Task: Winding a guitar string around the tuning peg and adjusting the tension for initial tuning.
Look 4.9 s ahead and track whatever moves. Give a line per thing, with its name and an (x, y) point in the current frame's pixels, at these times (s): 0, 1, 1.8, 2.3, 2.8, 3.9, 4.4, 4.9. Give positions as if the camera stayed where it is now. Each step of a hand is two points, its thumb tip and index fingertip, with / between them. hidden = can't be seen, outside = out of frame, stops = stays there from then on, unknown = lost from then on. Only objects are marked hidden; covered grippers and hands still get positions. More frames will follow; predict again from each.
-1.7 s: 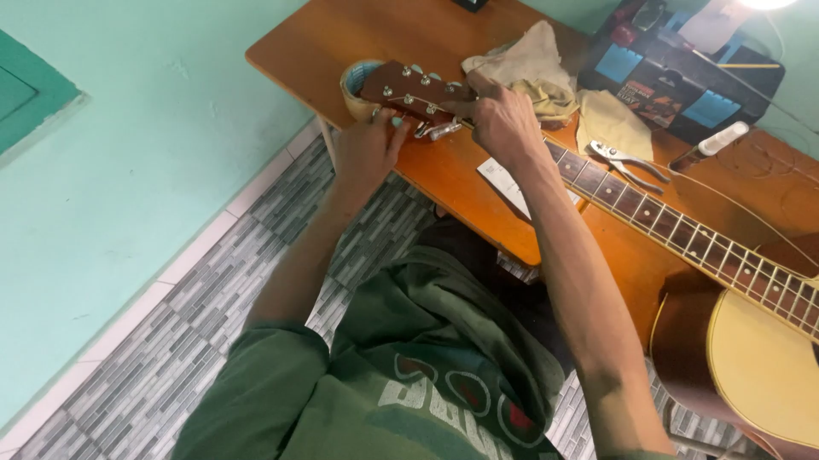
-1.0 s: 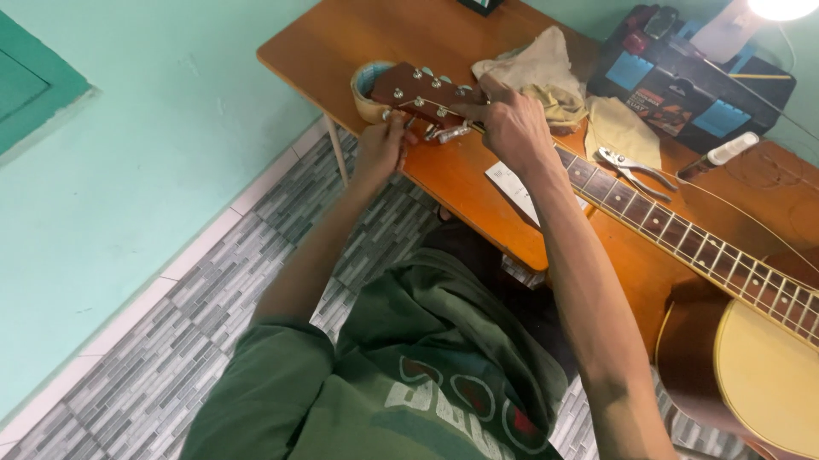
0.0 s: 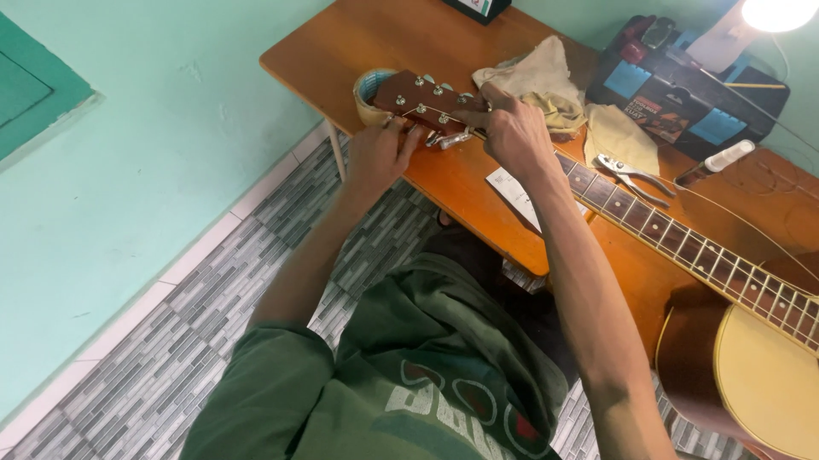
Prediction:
right hand: (493, 120)/(456, 110) (498, 120)/(458, 108) (501, 116)/(453, 107) (487, 114)/(455, 107) (497, 120)/(458, 111) (513, 136)/(471, 124) (486, 145)/(471, 125) (493, 141)/(470, 123)

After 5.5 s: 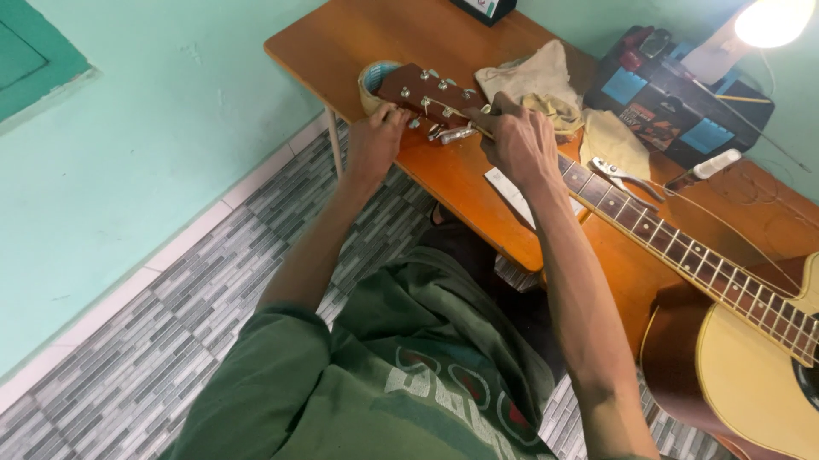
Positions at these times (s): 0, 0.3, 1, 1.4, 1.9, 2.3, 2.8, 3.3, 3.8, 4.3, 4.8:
left hand: (409, 114)/(399, 114) (421, 130)/(404, 122) (419, 126)/(403, 128) (408, 121)/(408, 129) (418, 116)/(401, 139) (411, 113)/(409, 138) (408, 122)/(412, 129) (411, 111)/(411, 139) (416, 121)/(411, 139) (417, 117)/(416, 127) (422, 121)/(406, 132)
right hand: (489, 138)/(470, 117) (490, 138)/(470, 119) (487, 138)/(468, 117) (489, 139)/(469, 120) (487, 139)/(468, 120) (486, 138)/(467, 118) (485, 141)/(469, 123) (486, 135)/(466, 116) (482, 140)/(463, 116) (504, 139)/(493, 130) (506, 155)/(499, 142)

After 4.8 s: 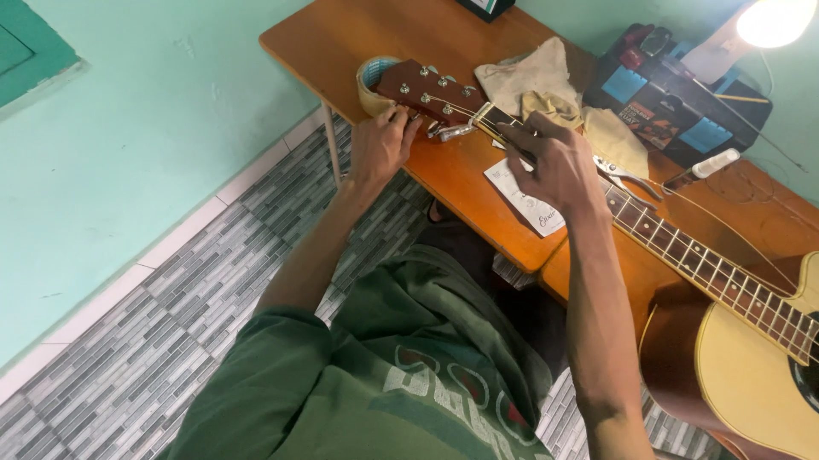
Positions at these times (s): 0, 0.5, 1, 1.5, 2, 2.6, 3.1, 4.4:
left hand: (422, 118)/(405, 128) (404, 117)/(415, 130) (417, 119)/(403, 142) (422, 120)/(408, 124) (407, 115)/(410, 128) (412, 110)/(412, 140) (422, 117)/(406, 126) (420, 121)/(408, 127)
right hand: (506, 153)/(499, 140) (500, 155)/(496, 132) (500, 154)/(497, 131) (499, 153)/(496, 131) (499, 153)/(497, 130) (499, 154)/(498, 130) (499, 153)/(496, 128) (544, 125)/(546, 125)

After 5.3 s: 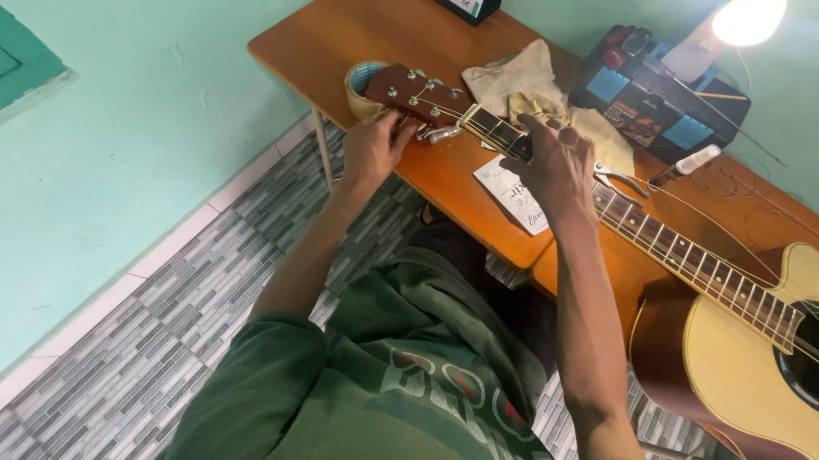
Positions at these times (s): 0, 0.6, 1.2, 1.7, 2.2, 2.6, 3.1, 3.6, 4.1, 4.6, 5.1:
left hand: (414, 125)/(402, 127) (400, 116)/(402, 135) (394, 117)/(399, 129) (408, 119)/(390, 134) (409, 118)/(396, 148) (391, 117)/(398, 129) (409, 122)/(395, 129) (409, 122)/(393, 130) (410, 122)/(388, 127) (398, 115)/(401, 127) (484, 183)/(490, 181)
right hand: (506, 168)/(523, 121) (511, 159)/(526, 119) (507, 157)/(522, 146) (506, 160)/(535, 131) (505, 161)/(532, 137) (508, 160)/(531, 138) (506, 161)/(525, 148) (508, 153)/(515, 160) (506, 157)/(511, 137) (500, 162)/(507, 155) (514, 195)/(523, 184)

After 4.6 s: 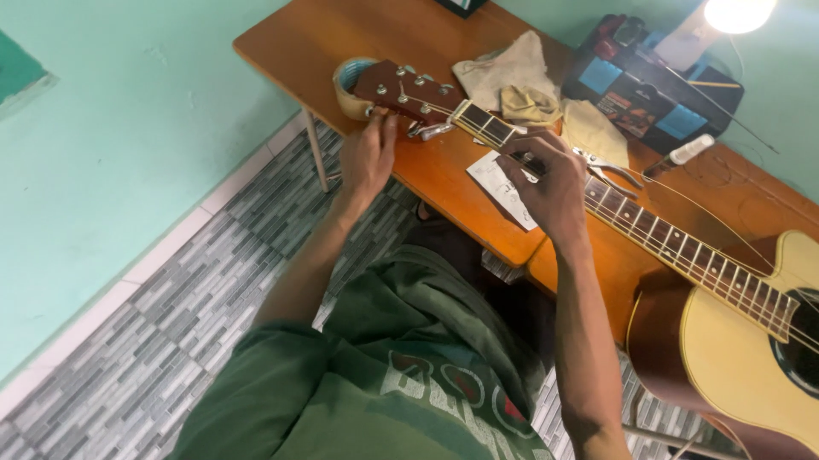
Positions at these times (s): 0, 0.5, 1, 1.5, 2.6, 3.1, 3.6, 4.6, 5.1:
thin guitar string: (715, 218) (715, 218) (715, 218) (715, 218) (649, 259) (707, 266) (681, 168) (731, 230) (731, 230)
long bronze guitar string: hidden hidden hidden outside (696, 304) (691, 293) (519, 327) (472, 345) (518, 354)
left hand: (391, 115)/(394, 126) (480, 181)/(486, 180) (477, 177)/(484, 176) (480, 178)/(482, 179) (537, 226)/(553, 223) (748, 264)/(696, 267) (615, 95)/(587, 123) (611, 280)/(621, 266) (795, 347)/outside
right hand: (495, 161)/(502, 153) (510, 194)/(520, 183) (733, 397)/(750, 376) outside (682, 312)/(691, 311) (667, 304)/(669, 304) (528, 345)/(519, 330) (468, 350)/(457, 343) (474, 355)/(468, 351)

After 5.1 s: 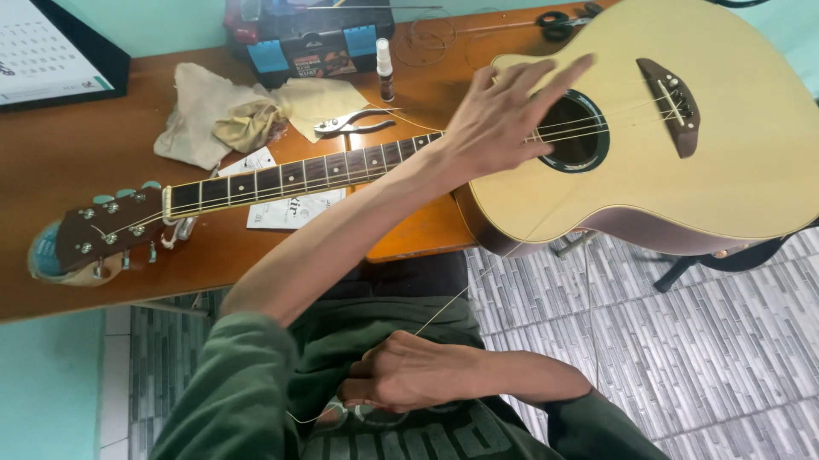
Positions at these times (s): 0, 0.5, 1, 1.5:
thin guitar string: (422, 126) (456, 95) (431, 134) hidden
long bronze guitar string: (397, 348) (384, 367) (349, 386) (338, 363)
left hand: (555, 149)/(584, 58) (423, 104)/(400, 96) (338, 131)/(361, 114) (359, 116)/(361, 102)
right hand: (365, 386)/(356, 391) (357, 398)/(361, 390) (347, 394)/(342, 385) (351, 374)/(342, 371)

